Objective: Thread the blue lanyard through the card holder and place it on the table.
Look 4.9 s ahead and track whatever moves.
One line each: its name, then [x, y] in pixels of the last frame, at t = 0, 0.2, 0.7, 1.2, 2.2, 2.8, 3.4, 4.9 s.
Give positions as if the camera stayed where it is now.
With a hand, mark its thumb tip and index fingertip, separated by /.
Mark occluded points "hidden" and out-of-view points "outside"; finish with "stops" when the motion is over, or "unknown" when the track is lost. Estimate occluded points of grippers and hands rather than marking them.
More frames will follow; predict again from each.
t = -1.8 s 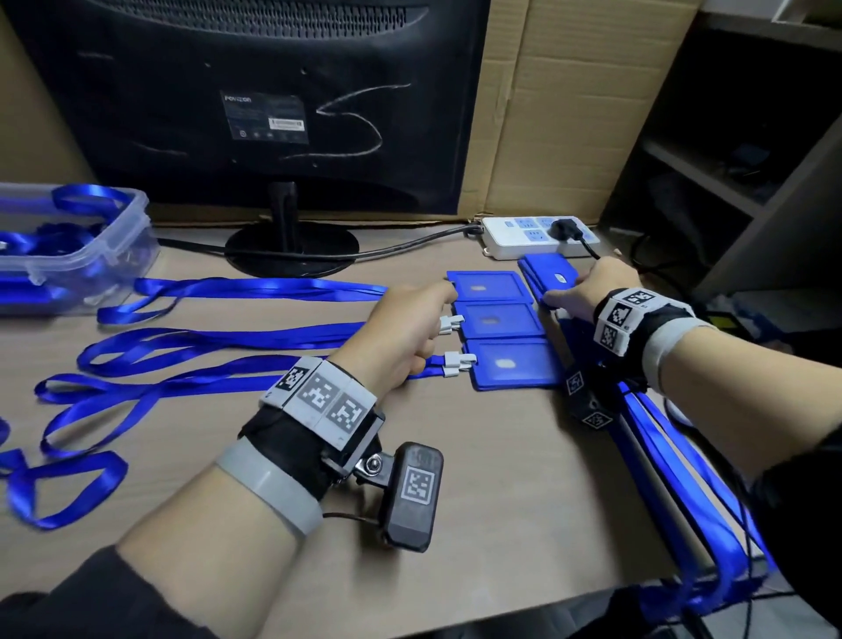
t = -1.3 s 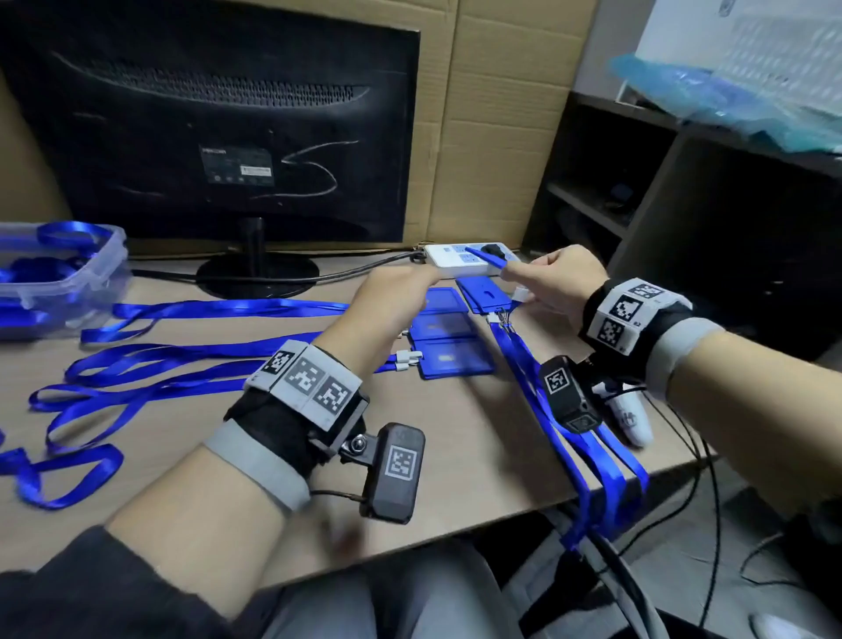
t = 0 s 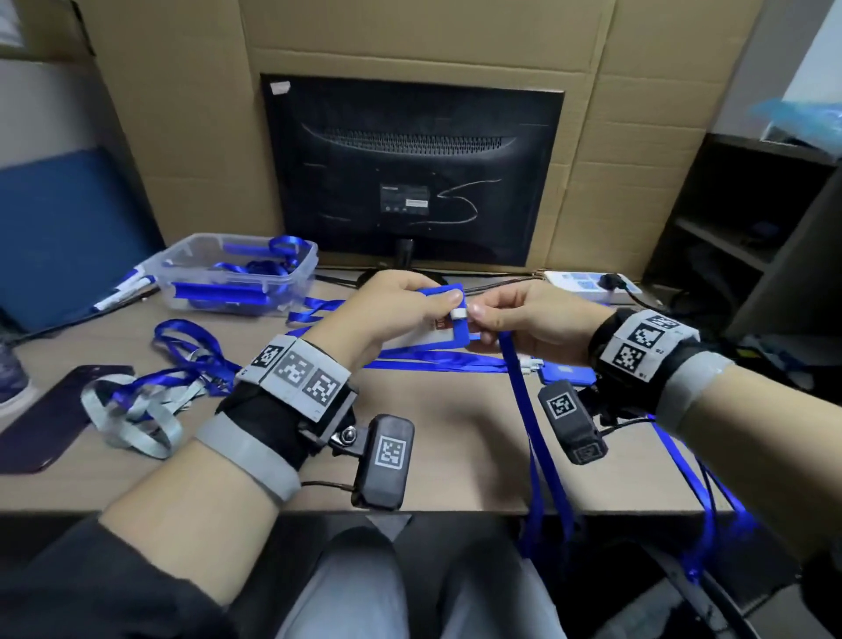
blue card holder with white ID card: [432, 323] [406, 335] [404, 318] [382, 295] [217, 284] [203, 299] [113, 305] [100, 277]
blue lanyard with white clip: [533, 435] [506, 434] [430, 420] [441, 358] [301, 233] [261, 261] stops
grey lanyard: [134, 415] [134, 415] [134, 415] [134, 415] [134, 415] [134, 415] [131, 417] [236, 300]
left hand: [460, 294]/[452, 306] [437, 306]/[426, 322] [425, 280]/[413, 328] [394, 267]/[391, 307] [220, 292]/[217, 285] [205, 310]/[204, 301] [140, 337]/[137, 328] [137, 308]/[130, 287]
right hand: [472, 315]/[463, 323] [449, 334]/[455, 330] [470, 255]/[461, 253] [464, 321]/[458, 300] [289, 215]/[282, 224] [255, 235]/[271, 249] [200, 384]/[210, 377] [324, 188]/[320, 157]

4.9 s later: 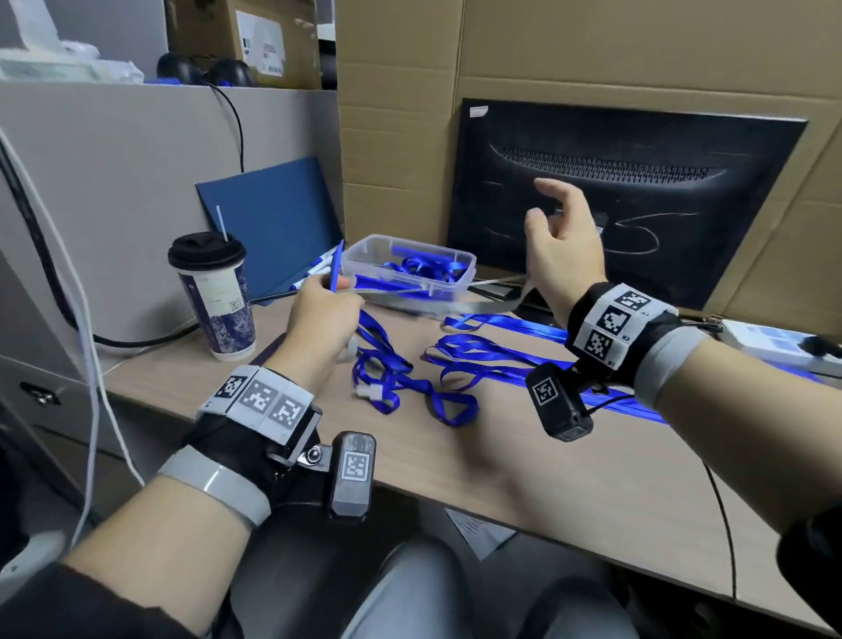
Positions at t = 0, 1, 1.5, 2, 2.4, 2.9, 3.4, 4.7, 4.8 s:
blue card holder with white ID card: [335, 267] [633, 320] [618, 316] [621, 326] [619, 327] [606, 351] [615, 377] [609, 390] [610, 390]
grey lanyard: [454, 306] [738, 470] [693, 457] [692, 470] [692, 473] [694, 478] [707, 479] [682, 489] [678, 490]
left hand: [355, 297]/[352, 278] [655, 381]/[661, 348] [656, 353]/[656, 330] [646, 380]/[653, 348] [643, 386]/[652, 350] [641, 339]/[632, 344] [648, 336]/[637, 367] [644, 354]/[632, 372] [627, 363]/[630, 361]
right hand: [533, 211]/[533, 182] [784, 309]/[765, 275] [743, 344]/[720, 324] [657, 377]/[649, 382] [662, 376]/[649, 390] [679, 383]/[672, 391] [698, 357]/[665, 349] [690, 381]/[656, 345] [707, 375]/[668, 336]

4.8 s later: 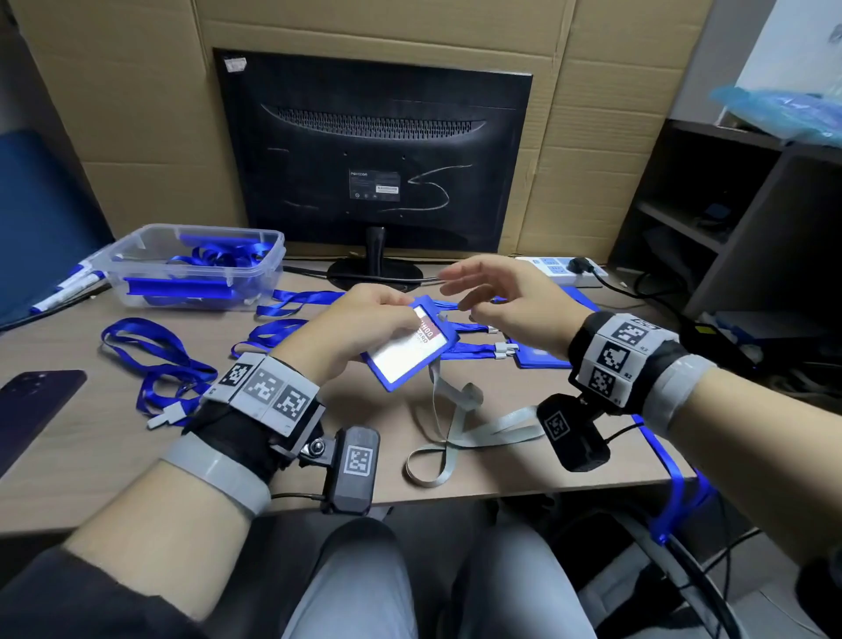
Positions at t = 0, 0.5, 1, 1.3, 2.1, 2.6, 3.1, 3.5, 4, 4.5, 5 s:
blue card holder with white ID card: [409, 344] [435, 291] [498, 305] [539, 355] [543, 394] [554, 391] hidden hidden hidden hidden [563, 394]
grey lanyard: [458, 422] [447, 407] [426, 401] [427, 375] [403, 385] [408, 383] [355, 382] [348, 380] [354, 385] [315, 390] [315, 392]
blue lanyard with white clip: [174, 387] [174, 387] [174, 387] [174, 387] [174, 387] [174, 387] [174, 387] [78, 417] [102, 439] stops
left hand: [419, 315]/[422, 312] [419, 277]/[398, 278] [419, 303]/[409, 300] [422, 358]/[408, 365] [368, 361]/[346, 360] [357, 364]/[331, 355] [293, 351]/[253, 364] [277, 341]/[225, 337] [318, 360]/[291, 363] [268, 366]/[225, 370] [408, 349]/[398, 348]
right hand: [482, 310]/[446, 281] [456, 300]/[459, 303] [523, 292]/[512, 276] [547, 339]/[541, 337] [517, 394]/[560, 387] [532, 401]/[565, 387] [428, 385]/[451, 381] [416, 385]/[430, 379] [421, 397]/[433, 389] [420, 395]/[431, 390] [516, 381]/[541, 373]

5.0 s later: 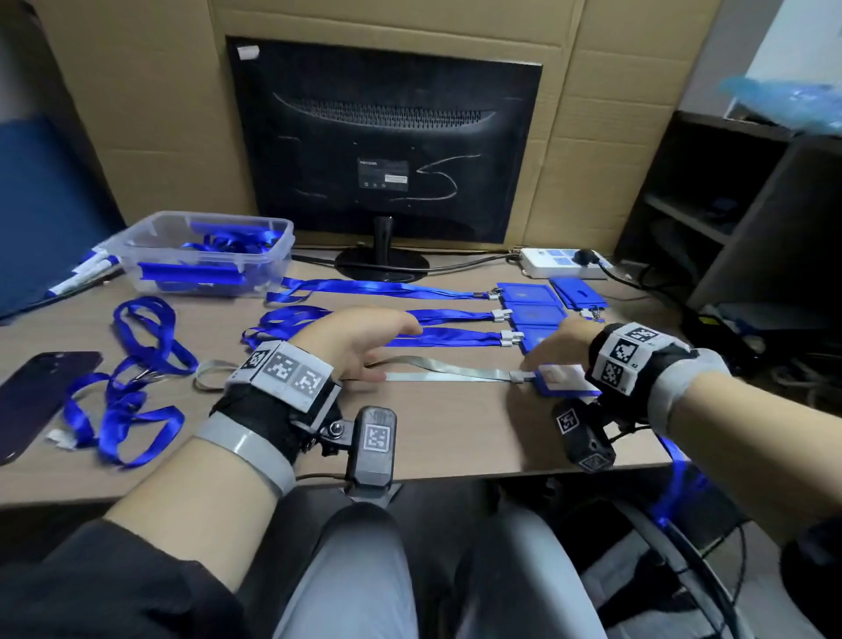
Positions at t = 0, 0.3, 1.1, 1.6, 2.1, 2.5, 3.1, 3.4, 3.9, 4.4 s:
empty blue card holder: [576, 292] [576, 292] [576, 292] [568, 284] [584, 273] [580, 253] [491, 279] [448, 284] [408, 297] [425, 302]
blue lanyard with metal clip: [678, 468] [678, 468] [678, 468] [678, 468] [651, 339] [757, 367] [685, 406] [616, 409] [534, 411] [489, 362]
left hand: [415, 333]/[405, 333] [435, 339]/[425, 336] [473, 265]/[476, 274] [491, 276]/[479, 279] [514, 263]/[517, 273] [575, 282]/[600, 231] [512, 253]/[514, 257] [479, 266]/[477, 268] [427, 277]/[424, 275] [429, 279]/[437, 299]
right hand: [520, 367]/[544, 359] [527, 379]/[566, 368] [583, 300]/[602, 299] [567, 307]/[580, 305] [575, 279]/[602, 295] [589, 266]/[605, 269] [543, 268]/[541, 285] [500, 269]/[501, 280] [447, 274]/[460, 292] [467, 203]/[459, 219]

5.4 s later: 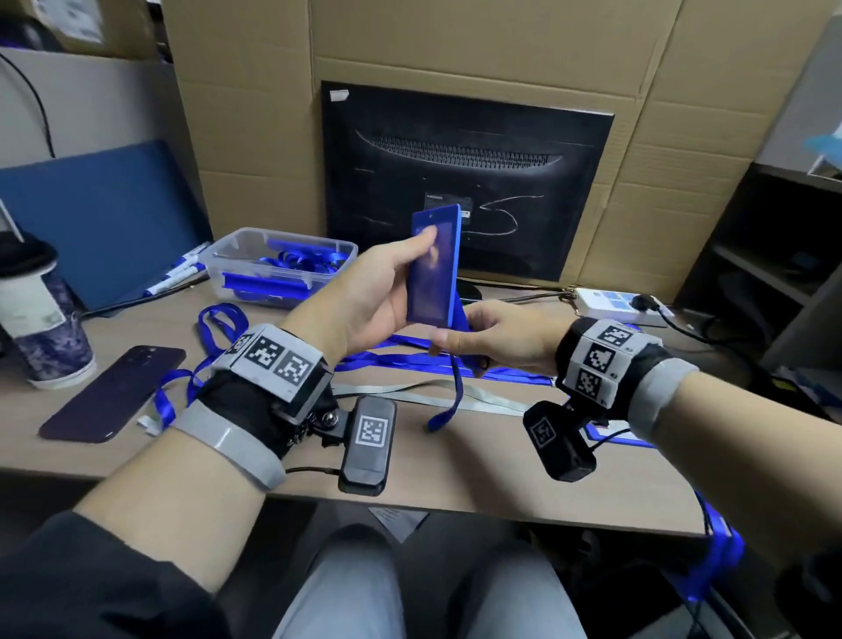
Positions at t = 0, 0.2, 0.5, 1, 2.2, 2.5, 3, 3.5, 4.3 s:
empty blue card holder: [434, 266] [376, 256] [320, 265] [246, 266] [182, 310] [179, 327] [174, 334] [163, 337] [158, 292]
blue lanyard with metal clip: [455, 356] [420, 308] [362, 287] [326, 214] [304, 257] stops
blue lanyard with metal hook: [221, 329] [221, 329] [221, 329] [221, 329] [221, 329] [222, 334] [215, 316] [210, 321] [212, 305]
left hand: [433, 236]/[450, 249] [379, 227]/[392, 239] [315, 236]/[331, 247] [256, 265]/[254, 252] [203, 324]/[202, 317] [198, 344]/[209, 338] [199, 354]/[213, 351] [191, 361]/[198, 355] [188, 320]/[192, 290]
right hand: [433, 337]/[434, 355] [406, 298]/[409, 317] [358, 272]/[356, 288] [320, 195]/[316, 195] [253, 347]/[251, 346] [240, 371]/[253, 365] [231, 325]/[233, 292] [227, 384]/[219, 373] [231, 267]/[212, 265]

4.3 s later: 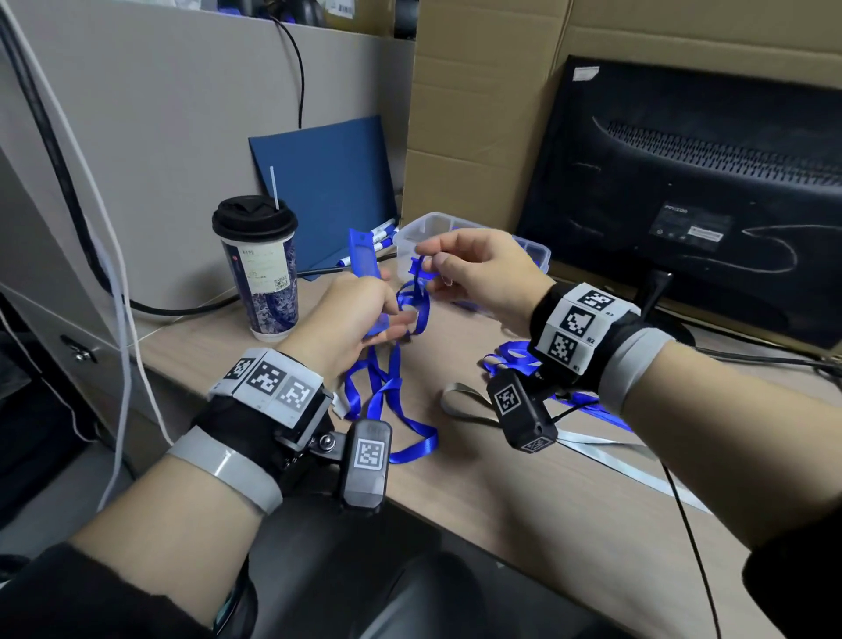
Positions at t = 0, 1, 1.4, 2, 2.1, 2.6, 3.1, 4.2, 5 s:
empty blue card holder: [367, 277] [643, 313] outside outside [832, 593] [709, 590] [712, 604] [814, 533] outside
blue lanyard with metal hook: [413, 300] outside outside outside outside outside outside outside outside
left hand: [388, 311]/[394, 279] [650, 363]/[679, 325] outside outside outside [760, 597]/[758, 605] [759, 612]/[728, 613] outside/[817, 464] [714, 511]/[667, 492]
right hand: [440, 264]/[423, 259] outside outside outside outside [820, 612]/[795, 626] outside outside outside

